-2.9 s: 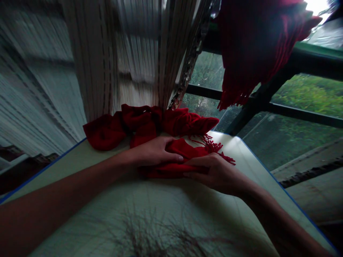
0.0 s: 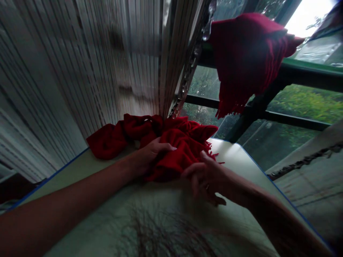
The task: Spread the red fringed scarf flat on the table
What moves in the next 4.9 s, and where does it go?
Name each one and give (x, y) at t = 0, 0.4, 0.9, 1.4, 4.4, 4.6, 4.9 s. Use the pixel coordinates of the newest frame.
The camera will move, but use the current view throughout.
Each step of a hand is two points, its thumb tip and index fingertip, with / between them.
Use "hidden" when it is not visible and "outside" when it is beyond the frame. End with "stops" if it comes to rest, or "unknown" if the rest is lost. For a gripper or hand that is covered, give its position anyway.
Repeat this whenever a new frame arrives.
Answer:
red fringed scarf: (169, 150) (164, 144) (170, 145) (171, 143) (171, 149) (174, 149) (174, 149)
left hand: (178, 150)/(179, 142) (192, 160)/(192, 146) (174, 132)/(176, 132) (183, 149)/(180, 149) (181, 149)/(183, 144) unknown
right hand: (193, 154)/(185, 180) (187, 154)/(187, 162) (209, 161)/(207, 154) (197, 155)/(195, 147) (185, 159)/(180, 175) (184, 157)/(185, 175) (187, 155)/(186, 160)

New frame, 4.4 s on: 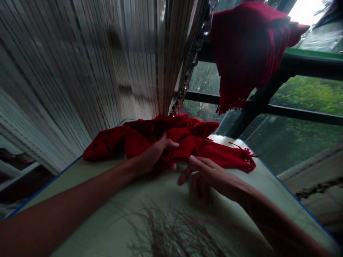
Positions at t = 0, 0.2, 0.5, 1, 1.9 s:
right hand: (186, 156)/(181, 172) (185, 153)/(186, 172) (187, 152)/(187, 157) (187, 160)/(191, 163) (193, 159)/(193, 153)

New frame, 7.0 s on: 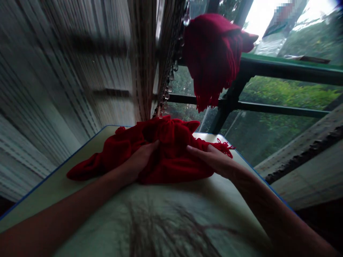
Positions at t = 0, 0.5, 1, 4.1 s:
red fringed scarf: (161, 156) (160, 150) (157, 149) (160, 153)
left hand: (163, 139)/(168, 148) (175, 166)/(174, 144) (158, 139)/(160, 145) (151, 134)/(159, 137)
right hand: (185, 149)/(185, 153) (192, 152)/(186, 146) (204, 140)/(201, 135) (171, 154)/(170, 159)

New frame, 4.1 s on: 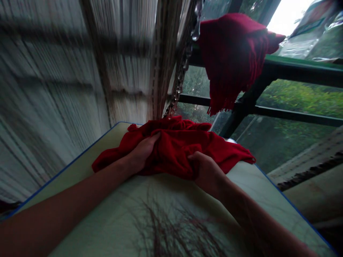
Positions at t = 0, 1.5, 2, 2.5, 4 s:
left hand: (163, 133)/(170, 136) (174, 141)/(169, 142) (180, 161)/(178, 154) (168, 133)/(171, 141) (182, 156)/(183, 152)
right hand: (184, 154)/(183, 158) (178, 171)/(176, 157) (195, 150)/(195, 139) (191, 142)/(176, 152) (194, 153)/(199, 151)

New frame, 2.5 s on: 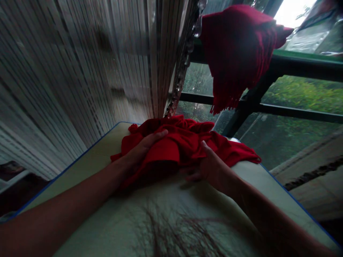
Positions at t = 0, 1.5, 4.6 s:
left hand: (171, 133)/(174, 141) (185, 157)/(186, 152) (185, 181)/(189, 164)
right hand: (195, 142)/(179, 152) (198, 154)/(203, 151) (222, 130)/(205, 130)

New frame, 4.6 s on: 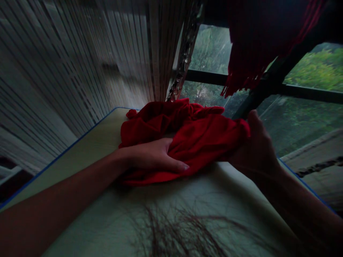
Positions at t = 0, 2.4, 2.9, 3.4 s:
red fringed scarf: (180, 145) (188, 143) (184, 128) (182, 141)
left hand: (194, 174)/(196, 154) (184, 166)/(180, 157) (198, 134)/(198, 131) (205, 143)/(200, 137)

